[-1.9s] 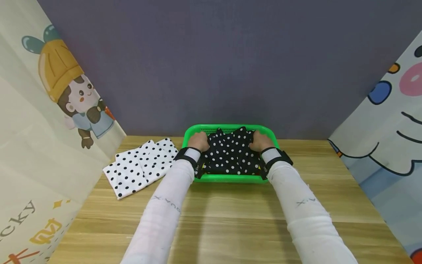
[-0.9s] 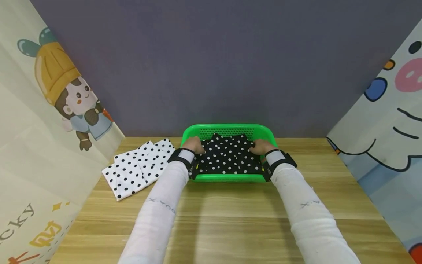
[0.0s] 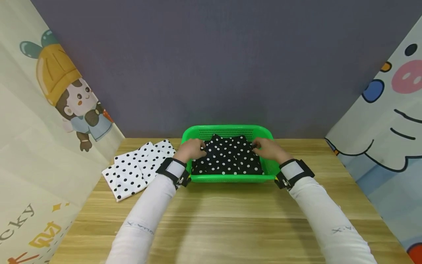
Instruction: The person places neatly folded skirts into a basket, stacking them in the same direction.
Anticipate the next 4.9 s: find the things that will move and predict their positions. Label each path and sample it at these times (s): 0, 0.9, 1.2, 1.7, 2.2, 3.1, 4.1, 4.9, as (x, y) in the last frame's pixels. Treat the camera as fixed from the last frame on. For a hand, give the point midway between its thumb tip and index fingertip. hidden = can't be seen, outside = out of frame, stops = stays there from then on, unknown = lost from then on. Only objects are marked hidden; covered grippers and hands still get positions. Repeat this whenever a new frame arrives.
folded white skirt with black dots: (140, 169) (140, 169) (140, 169) (140, 169) (139, 168) (140, 168) (142, 183) (145, 201)
left hand: (207, 150) (195, 171) (183, 175) (165, 177) (155, 172) (150, 169) (149, 190) (150, 209)
right hand: (255, 148) (262, 172) (260, 182) (254, 200) (244, 208) unknown

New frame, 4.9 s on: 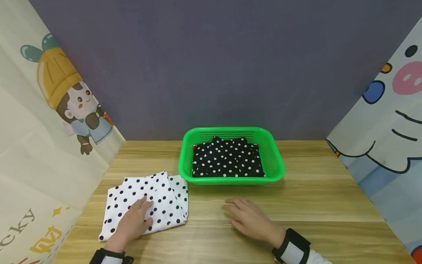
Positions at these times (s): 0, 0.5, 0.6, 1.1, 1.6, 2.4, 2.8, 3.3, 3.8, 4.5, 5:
folded white skirt with black dots: (146, 205) (151, 215) (154, 218) (172, 224) (187, 223) (214, 223) (225, 223) (233, 223) stops
left hand: (151, 213) (157, 225) (160, 229) (178, 234) (193, 232) (188, 223) (195, 223) (202, 222) (199, 215) (197, 214) (199, 217)
right hand: (227, 217) (222, 218) (220, 219) (213, 224) (218, 230) (245, 229) (256, 229) (263, 229) (262, 216) (269, 209) (269, 210)

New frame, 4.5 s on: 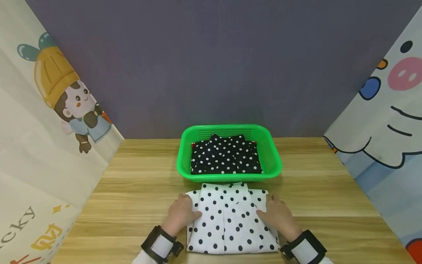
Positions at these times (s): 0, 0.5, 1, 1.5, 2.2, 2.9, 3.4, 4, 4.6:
folded white skirt with black dots: (231, 219) (231, 218) (231, 218) (230, 221) (229, 223) (229, 194) (227, 175) (224, 163) (222, 159)
left hand: (196, 210) (198, 213) (199, 212) (196, 214) (193, 214) (195, 187) (195, 170) (193, 156) (193, 150)
right hand: (266, 205) (266, 206) (263, 205) (264, 208) (265, 212) (265, 186) (261, 166) (257, 152) (256, 148)

